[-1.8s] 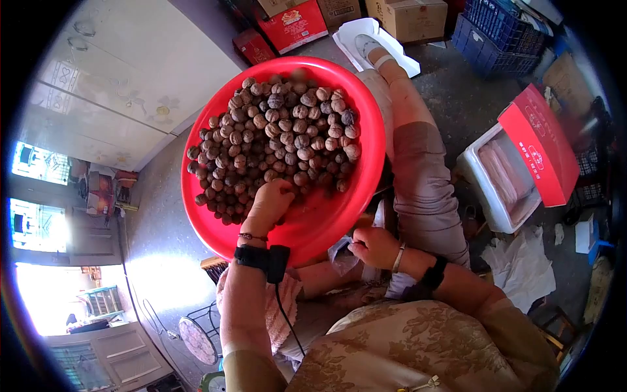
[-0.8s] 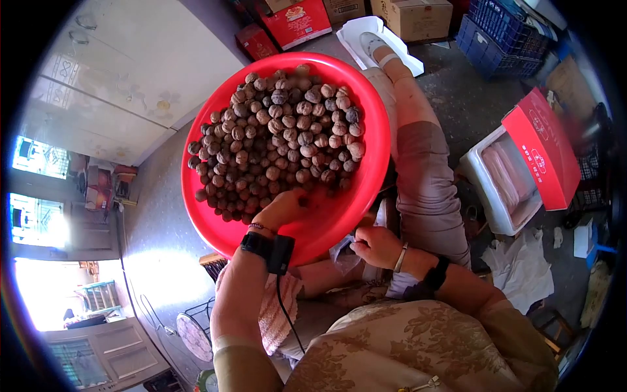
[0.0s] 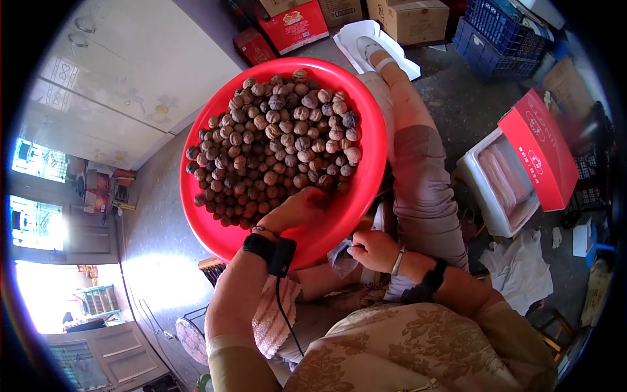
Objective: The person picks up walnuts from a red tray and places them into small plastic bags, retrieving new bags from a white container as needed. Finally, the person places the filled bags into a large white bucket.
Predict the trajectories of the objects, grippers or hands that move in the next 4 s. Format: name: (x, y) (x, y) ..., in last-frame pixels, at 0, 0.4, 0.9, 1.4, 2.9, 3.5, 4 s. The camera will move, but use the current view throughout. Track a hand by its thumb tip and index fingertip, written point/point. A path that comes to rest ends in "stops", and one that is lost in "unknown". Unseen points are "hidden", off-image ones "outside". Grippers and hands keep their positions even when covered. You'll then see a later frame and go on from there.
left hand: (320, 210)/(323, 190) (324, 216)/(332, 200) (306, 200)/(306, 203) (318, 272)/(321, 261) (330, 266)/(328, 248) (308, 256)/(311, 258) (315, 251)/(316, 251)

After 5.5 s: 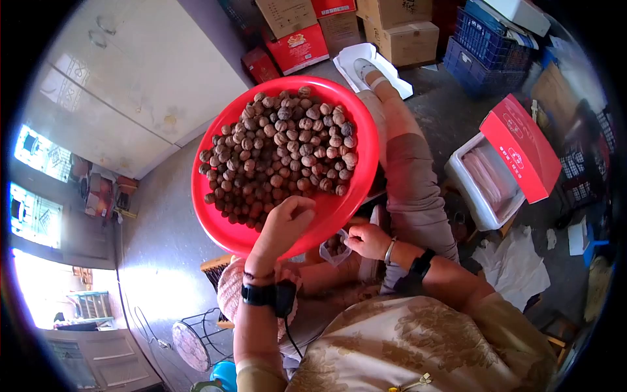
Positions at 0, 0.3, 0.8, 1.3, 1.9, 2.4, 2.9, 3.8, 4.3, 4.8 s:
handful of brown walnuts: hidden hidden hidden hidden hidden hidden hidden (309, 180) (244, 174) (277, 180)
left hand: (310, 212)/(312, 201) (324, 196)/(327, 178) (325, 204)/(328, 195) (314, 197)/(314, 192) (297, 201)/(297, 199) (310, 211)/(308, 212) (304, 220)/(297, 217) (299, 160)/(312, 170) (235, 167)/(244, 160) (269, 158)/(278, 163)

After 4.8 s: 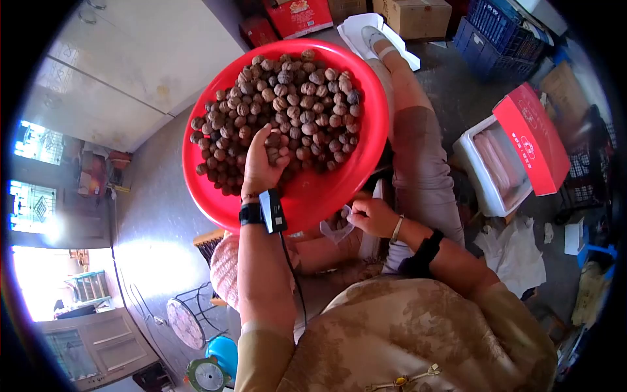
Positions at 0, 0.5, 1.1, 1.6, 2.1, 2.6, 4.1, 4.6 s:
small clear plastic bag: (337, 224) (339, 220) (343, 218) (341, 222) (339, 221) (340, 224) (210, 352) (263, 345)
handful of brown walnuts: (275, 149) (296, 158) hidden hidden hidden hidden hidden hidden
left hand: (267, 124)/(276, 130) (294, 122)/(308, 136) (347, 238)/(342, 234) (328, 227)/(330, 221) (329, 230)/(325, 217) (327, 219)/(326, 218) (193, 361)/(195, 360) (248, 351)/(249, 350)

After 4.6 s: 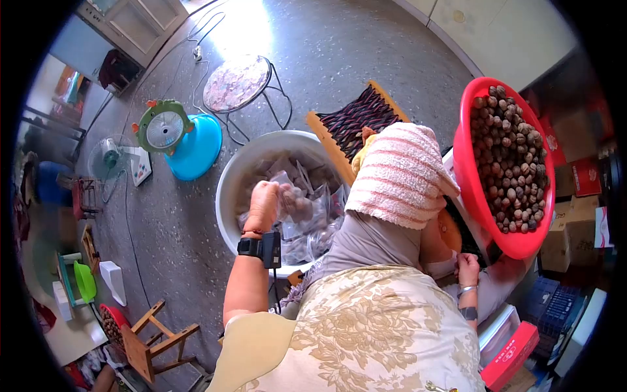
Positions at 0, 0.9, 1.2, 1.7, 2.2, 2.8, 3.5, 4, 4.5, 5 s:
small clear plastic bag: (292, 199) (324, 186) (324, 178) (324, 178) hidden hidden hidden hidden hidden hidden
left hand: (278, 184)/(281, 185) (326, 185)/(316, 170) (338, 205)/(339, 176) (335, 219)/(341, 204) (337, 210)/(343, 198) (319, 198)/(324, 191) (449, 159)/(441, 153) (468, 188)/(464, 182) (466, 191)/(465, 185) (464, 191)/(459, 183)
right hand: (460, 251)/(458, 256) (456, 257)/(456, 256) (454, 257)/(455, 255) (454, 258)/(454, 254) (455, 255)/(456, 253) (462, 254)/(462, 254) (524, 298)/(523, 299) (497, 345)/(497, 346) (496, 344)/(492, 345) (506, 343)/(503, 346)

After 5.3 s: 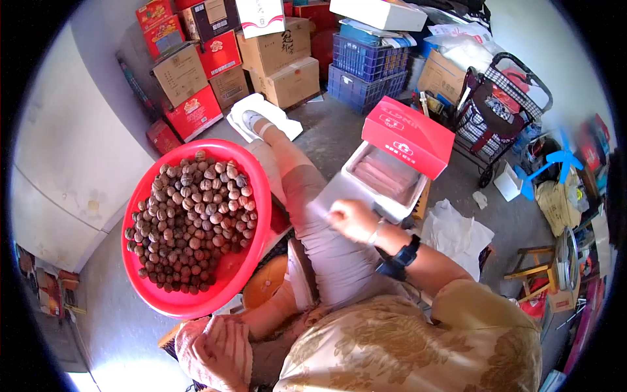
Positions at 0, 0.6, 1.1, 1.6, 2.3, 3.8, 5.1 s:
small clear plastic bag: (333, 199) (268, 290) (269, 293) (269, 299) (264, 292) (266, 289) (271, 286)
left hand: (216, 333)/(216, 335) (269, 303)/(270, 302) (263, 304)/(263, 300) (253, 300)/(248, 293) (249, 302)/(244, 297) (214, 210)/(206, 215) (256, 285)/(250, 279)
right hand: (330, 216)/(336, 218) (268, 296)/(271, 297) (264, 290)/(271, 292) (270, 288)/(270, 287) (267, 277)/(275, 277) (268, 277)/(274, 277) (269, 272)/(273, 272)

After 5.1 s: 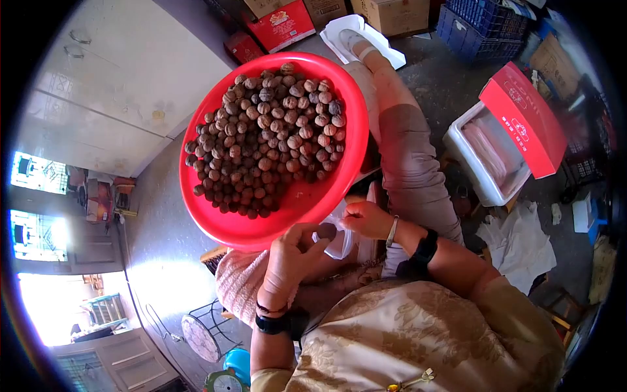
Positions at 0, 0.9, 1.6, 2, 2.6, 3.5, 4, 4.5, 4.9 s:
a few brown walnuts: hidden hidden hidden hidden hidden hidden (280, 167) (316, 248) hidden
left hand: (325, 238)/(320, 228) (317, 234)/(316, 227) (323, 240)/(323, 226) (296, 202)/(294, 189) (301, 152)/(302, 135) (300, 154)/(299, 145) (282, 172)/(276, 164) (316, 253)/(313, 242) (322, 251)/(314, 240)

